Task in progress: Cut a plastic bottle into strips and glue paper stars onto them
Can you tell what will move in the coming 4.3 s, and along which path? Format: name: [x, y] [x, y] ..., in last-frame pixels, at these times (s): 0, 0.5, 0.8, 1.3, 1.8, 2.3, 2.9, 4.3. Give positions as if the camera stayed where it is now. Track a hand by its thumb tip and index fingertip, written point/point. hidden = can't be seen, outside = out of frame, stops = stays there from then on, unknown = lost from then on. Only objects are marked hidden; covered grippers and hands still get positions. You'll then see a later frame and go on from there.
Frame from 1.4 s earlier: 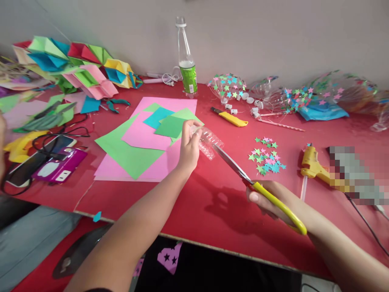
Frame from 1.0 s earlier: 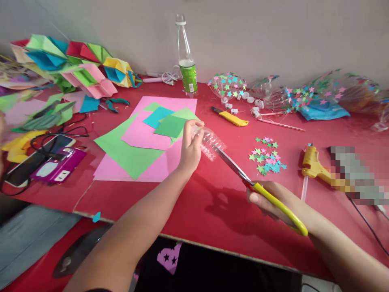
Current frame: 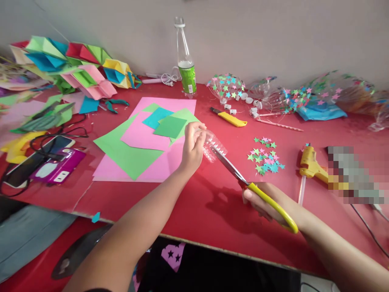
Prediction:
yellow-handled scissors: [250, 186] [249, 185] [249, 184] [250, 184] [250, 183] [251, 184] [251, 183] [263, 168]
clear cut plastic bottle top: [211, 144] [210, 144] [213, 147] [216, 148] [216, 147] [219, 150] [220, 151] [213, 141]
left hand: [204, 132]/[204, 129] [202, 132]/[203, 128] [207, 134]/[209, 130] [210, 136]/[211, 132] [210, 137]/[214, 133] [215, 142]/[219, 131] [217, 147]/[226, 136] [208, 140]/[205, 125]
right hand: [241, 194]/[255, 208] [238, 192]/[253, 205] [239, 191]/[251, 205] [240, 191]/[252, 204] [240, 189]/[256, 202] [240, 187]/[256, 203] [241, 186]/[256, 203] [247, 171]/[254, 187]

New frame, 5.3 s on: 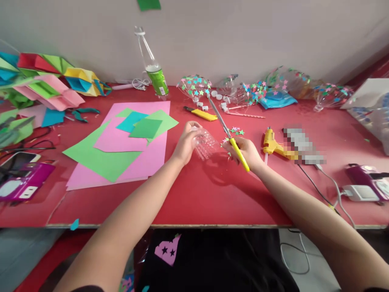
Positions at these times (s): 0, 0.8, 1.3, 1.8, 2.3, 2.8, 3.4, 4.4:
yellow-handled scissors: [232, 140] [226, 161] [223, 165] [225, 162] [224, 164] stops
clear cut plastic bottle top: [205, 143] [193, 141] [185, 140] [187, 138] [185, 139] stops
right hand: [221, 143]/[232, 151] [219, 168]/[233, 178] [213, 172]/[231, 180] [214, 170]/[234, 178] [213, 173]/[231, 179] [213, 172]/[230, 182] stops

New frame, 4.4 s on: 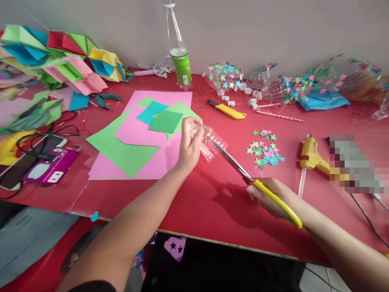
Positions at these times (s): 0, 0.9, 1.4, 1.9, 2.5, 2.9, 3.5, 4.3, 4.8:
yellow-handled scissors: [255, 182] [255, 182] [255, 183] [255, 183] [254, 183] [255, 183] [256, 182] [255, 180] [263, 174]
clear cut plastic bottle top: [209, 142] [214, 146] [214, 146] [217, 148] [220, 149] [220, 150] [220, 151] [219, 149] [213, 144]
left hand: [203, 128]/[201, 125] [209, 133]/[208, 127] [209, 134]/[210, 128] [212, 136]/[212, 130] [216, 141]/[219, 135] [216, 142]/[221, 135] [218, 147]/[225, 137] [218, 146]/[226, 137] [208, 138]/[205, 123]
right hand: [243, 189]/[260, 202] [245, 189]/[257, 204] [246, 190]/[260, 205] [242, 192]/[263, 202] [243, 192]/[258, 203] [243, 190]/[259, 203] [244, 188]/[258, 203] [246, 183]/[255, 202] [251, 180]/[264, 194]

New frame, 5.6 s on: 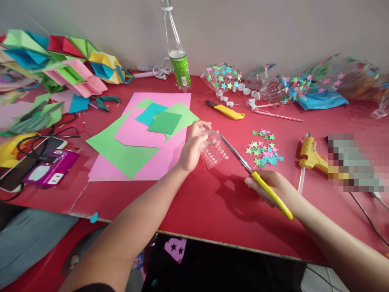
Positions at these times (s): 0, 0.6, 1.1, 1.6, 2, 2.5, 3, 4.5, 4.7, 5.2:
yellow-handled scissors: [255, 175] [258, 181] [257, 182] stops
clear cut plastic bottle top: [213, 148] [202, 140] [205, 142] [208, 143] [208, 143] [209, 145] [212, 146] [213, 147] [215, 150] [217, 150]
left hand: [207, 136]/[208, 129] [196, 126]/[190, 124] [199, 128]/[195, 125] [202, 131]/[199, 127] [201, 130]/[198, 126] [203, 131]/[200, 127] [205, 132]/[203, 127] [209, 136]/[208, 130] [212, 139]/[212, 134] [215, 143]/[216, 136]
right hand: [239, 181]/[259, 190] [249, 195]/[253, 199] [250, 191]/[253, 203] [248, 191]/[255, 206] [243, 190]/[260, 207] [247, 187]/[256, 206] [247, 186]/[256, 205] [245, 187]/[256, 204] stops

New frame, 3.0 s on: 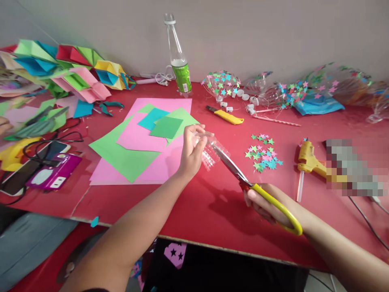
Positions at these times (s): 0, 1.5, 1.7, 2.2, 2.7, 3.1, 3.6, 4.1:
clear cut plastic bottle top: [212, 150] [213, 151] [215, 154] [217, 154] [217, 154] [218, 155] [218, 153] [205, 144]
left hand: [205, 137]/[203, 132] [209, 140]/[208, 135] [212, 144]/[213, 138] [215, 147]/[216, 140] [215, 148]/[218, 136] [217, 150]/[222, 137] [220, 150]/[223, 137] [204, 135]/[200, 127]
right hand: [246, 190]/[256, 209] [244, 190]/[256, 207] [244, 189]/[255, 208] [243, 191]/[256, 206] [243, 189]/[259, 206] [242, 188]/[259, 205] [242, 185]/[253, 204] [245, 184]/[249, 203]

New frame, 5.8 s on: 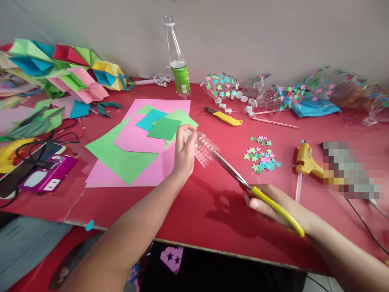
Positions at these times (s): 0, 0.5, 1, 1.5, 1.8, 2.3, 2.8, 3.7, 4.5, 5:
clear cut plastic bottle top: [204, 148] [206, 150] [207, 149] [207, 149] [206, 149] [209, 150] [211, 153] [213, 155] [216, 155] [217, 156]
left hand: [195, 133]/[195, 131] [197, 133]/[197, 132] [197, 135]/[197, 132] [198, 136]/[199, 133] [198, 136]/[198, 133] [199, 137]/[201, 133] [203, 139]/[206, 135] [208, 143]/[212, 140] [209, 147]/[217, 142] [214, 151]/[221, 144]
right hand: [246, 202]/[257, 211] [245, 204]/[256, 214] [242, 198]/[258, 212] [244, 197]/[255, 213] [241, 197]/[255, 214] [242, 197]/[255, 213] [242, 197]/[253, 213] [241, 195]/[255, 210] stops

